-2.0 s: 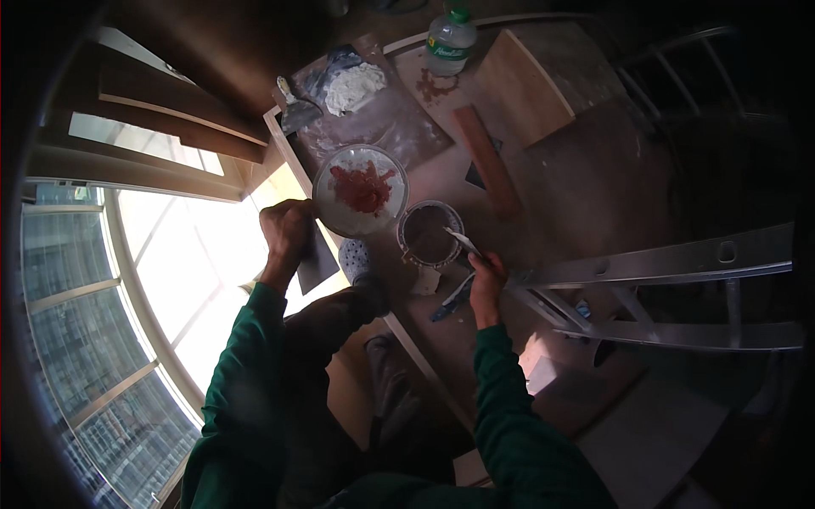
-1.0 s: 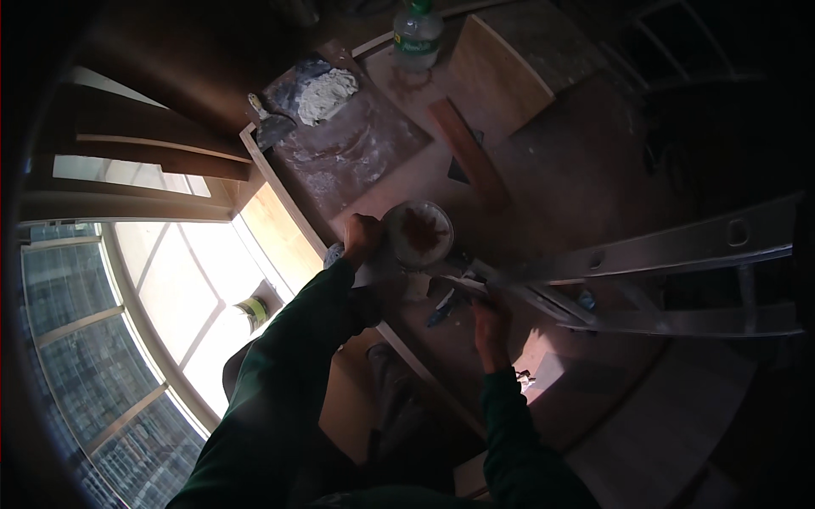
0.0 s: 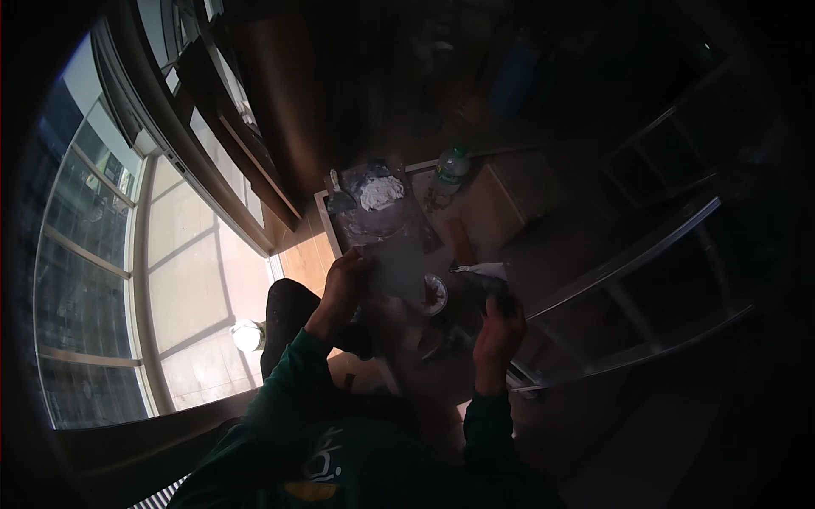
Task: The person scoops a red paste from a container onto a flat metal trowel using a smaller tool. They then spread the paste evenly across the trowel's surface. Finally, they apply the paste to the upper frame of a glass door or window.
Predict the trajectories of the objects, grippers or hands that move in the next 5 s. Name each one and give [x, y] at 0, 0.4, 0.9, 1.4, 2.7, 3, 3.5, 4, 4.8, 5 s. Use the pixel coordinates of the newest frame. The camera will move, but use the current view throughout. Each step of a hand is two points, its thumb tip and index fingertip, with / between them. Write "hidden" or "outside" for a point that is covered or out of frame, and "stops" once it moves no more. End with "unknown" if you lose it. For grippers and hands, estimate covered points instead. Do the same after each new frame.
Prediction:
flat metal scraper with putty blob: [392, 268] [437, 248] [399, 155] [417, 128] [392, 183] [412, 139] [297, 153] [278, 185] [297, 179] [308, 178]
flat dark metal scraper: [481, 277] [475, 269] [421, 179] [480, 195] [353, 172] [349, 164] [364, 217] [332, 180] [280, 232] [298, 231]
left hand: [369, 256]/[381, 251] [422, 250]/[431, 246] [392, 159]/[406, 157] [403, 121]/[422, 125] [402, 163]/[410, 179] [420, 122]/[435, 133] [307, 141]/[318, 163] [295, 174]/[300, 200] [316, 169]/[321, 192] [328, 168]/[329, 189]
right hand: [489, 300]/[501, 287] [472, 295]/[486, 273] [411, 207]/[406, 176] [464, 210]/[488, 198] [325, 177]/[358, 182] [336, 171]/[359, 161] [355, 199]/[392, 198] [310, 185]/[347, 171] [334, 211]/[362, 198] [349, 231]/[372, 218]

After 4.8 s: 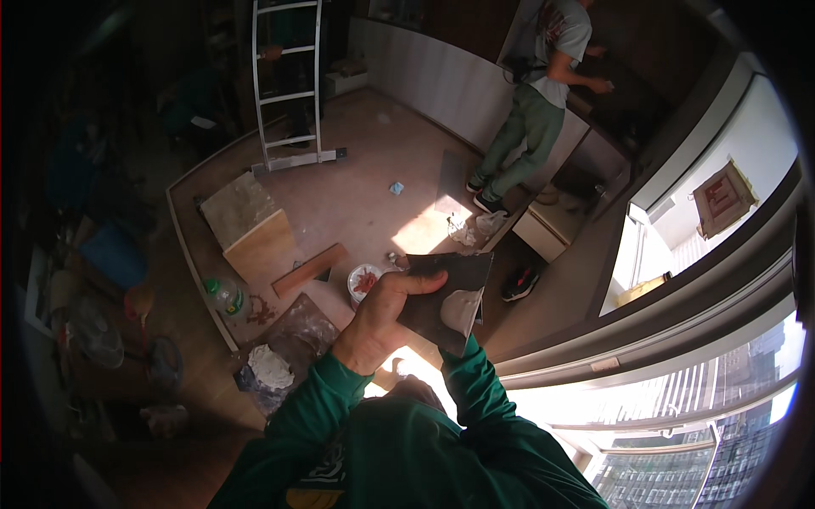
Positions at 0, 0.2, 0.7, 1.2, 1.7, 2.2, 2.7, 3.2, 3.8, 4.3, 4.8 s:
flat metal scraper with putty blob: [446, 300] [438, 293] [449, 306] [449, 312] [399, 260] [408, 255] [405, 266] [388, 269] [356, 282] [401, 258] [414, 277]
flat dark metal scraper: [479, 309] [470, 295] [448, 260] [483, 317] [483, 320] [447, 283] [442, 267] [485, 254] [493, 294] [464, 253] [455, 255]
left hand: [441, 274]/[452, 266] [431, 268]/[444, 263] [447, 287]/[459, 274] [443, 285]/[456, 278] [388, 250]/[391, 244] [402, 260]/[402, 285] [419, 265]/[415, 268] [374, 263]/[379, 278] [330, 269]/[336, 263] [370, 239]/[390, 247] [392, 272]/[407, 277]
right hand: [442, 271]/[416, 258] [435, 271]/[411, 262] [439, 269]/[410, 257] [437, 289]/[420, 278] [503, 301]/[487, 302] [473, 276]/[473, 278] [463, 263]/[462, 263] [507, 256]/[507, 253] [503, 293]/[504, 295] [473, 251]/[472, 250] [452, 243]/[457, 243]

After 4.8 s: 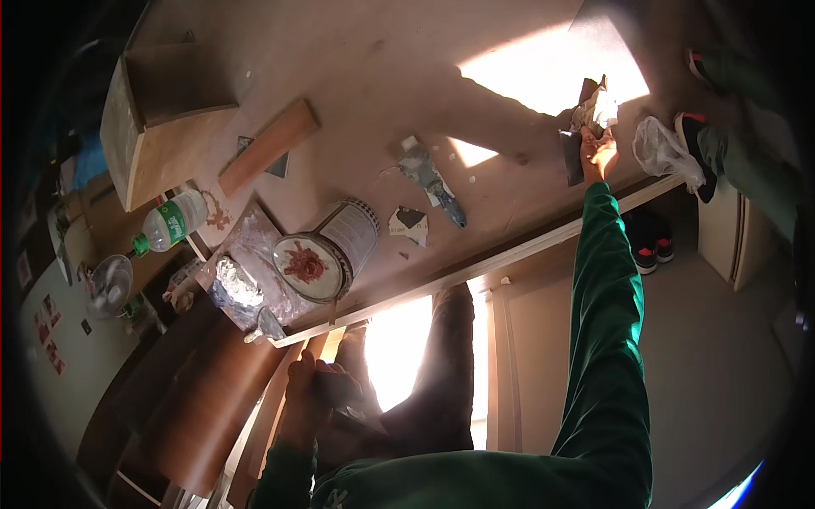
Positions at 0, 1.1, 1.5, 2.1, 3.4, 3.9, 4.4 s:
flat metal scraper with putty blob: [344, 394] [218, 438] [172, 404] [166, 388] [120, 444] [171, 487] [145, 486]
flat dark metal scraper: [576, 155] [273, 489] [235, 469] [233, 474] [235, 495] [240, 498] outside
crumpled white rag: [592, 111] [239, 483] [210, 450] [204, 423] [163, 462] [201, 495] outside
left hand: [307, 354]/[336, 379] [199, 430]/[213, 427] [163, 396]/[171, 395] [164, 382]/[166, 388] [112, 436]/[130, 451] [151, 472]/[162, 485] [133, 477]/[138, 478]
right hand: [583, 128]/[593, 129] [247, 476]/[247, 460] [206, 457]/[209, 441] [216, 466]/[218, 460] [229, 500]/[222, 491] [198, 495]/[197, 471] outside

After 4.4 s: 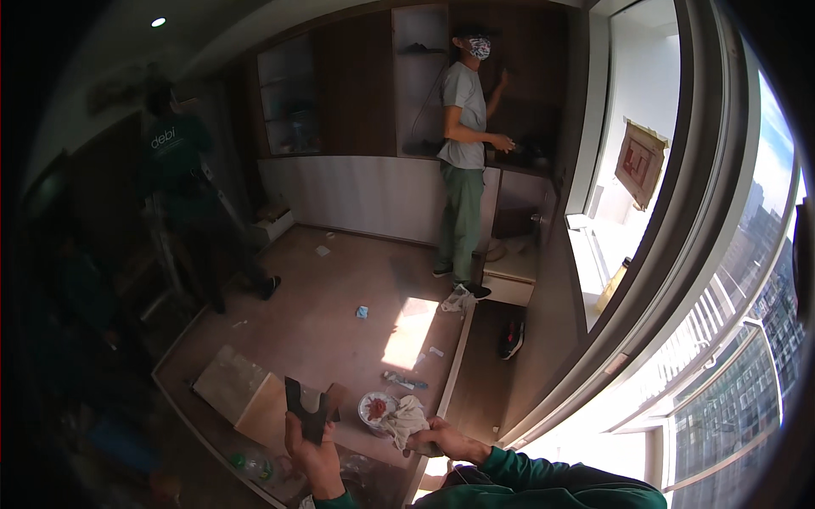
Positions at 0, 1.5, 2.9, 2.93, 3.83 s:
flat metal scraper with putty blob: [307, 408] [327, 452] [370, 441] [369, 440] [379, 461]
flat dark metal scraper: [427, 447] [501, 407] [418, 396] [416, 395] [385, 395]
crumpled white rag: [406, 421] [485, 381] [411, 409] stops
left hand: [285, 417]/[298, 410] [294, 438]/[312, 435] [354, 445]/[353, 442] [352, 443]/[353, 440] [362, 465]/[364, 462]
right hand: [410, 439]/[401, 442] [488, 388]/[482, 398] [421, 386]/[416, 389] [419, 386]/[414, 389] [386, 394]/[383, 392]

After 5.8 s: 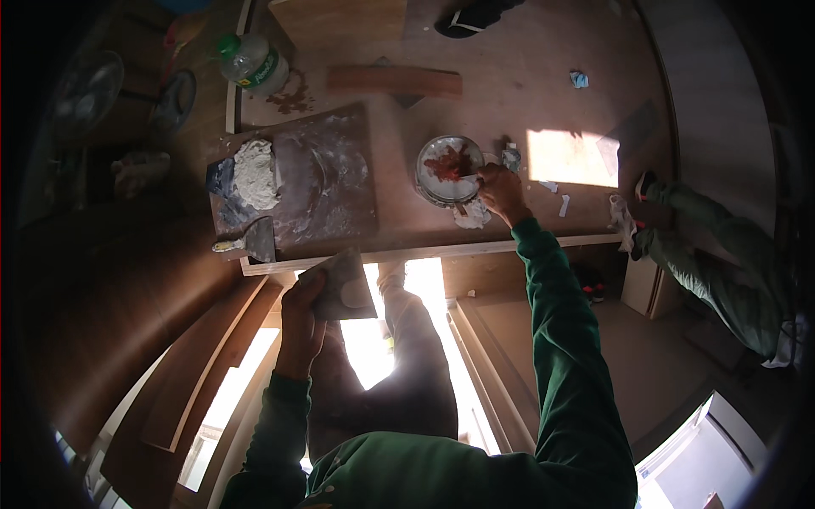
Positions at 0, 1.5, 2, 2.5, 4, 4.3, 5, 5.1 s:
flat metal scraper with putty blob: [339, 286] [310, 420] outside outside outside outside hidden hidden
flat dark metal scraper: [474, 177] outside outside outside outside outside outside outside
left hand: [316, 276]/[329, 269] [250, 416]/[265, 403] outside/[236, 504] outside outside outside unknown
right hand: [479, 181]/[480, 175] outside outside outside outside outside outside outside

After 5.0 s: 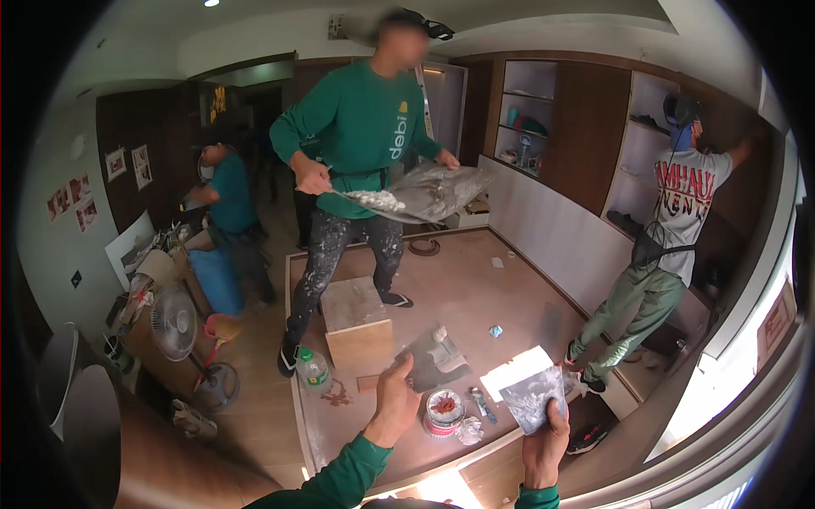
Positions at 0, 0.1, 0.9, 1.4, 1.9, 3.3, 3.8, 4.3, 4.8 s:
flat metal scraper with putty blob: [433, 359] [422, 356] [433, 338] [437, 347] [337, 332] [429, 385] [428, 378] [416, 390] [434, 369]
flat dark metal scraper: [535, 398] [522, 393] [480, 364] [478, 358] [519, 406] [500, 399] [506, 393] [518, 411] [536, 360]
left hand: [409, 353]/[420, 347] [398, 354]/[405, 345] [420, 355]/[427, 343] [423, 366]/[430, 362] [310, 338]/[321, 328] [409, 373]/[416, 368] [409, 367]/[418, 361] [404, 378]/[412, 370] [414, 356]/[419, 353]
right hand: [556, 400]/[553, 385] [546, 395]/[542, 378] [499, 362]/[502, 353] [502, 358]/[502, 348] [541, 410]/[540, 399] [518, 407]/[520, 389] [524, 401]/[523, 383] [533, 410]/[531, 398] [548, 359]/[540, 352]

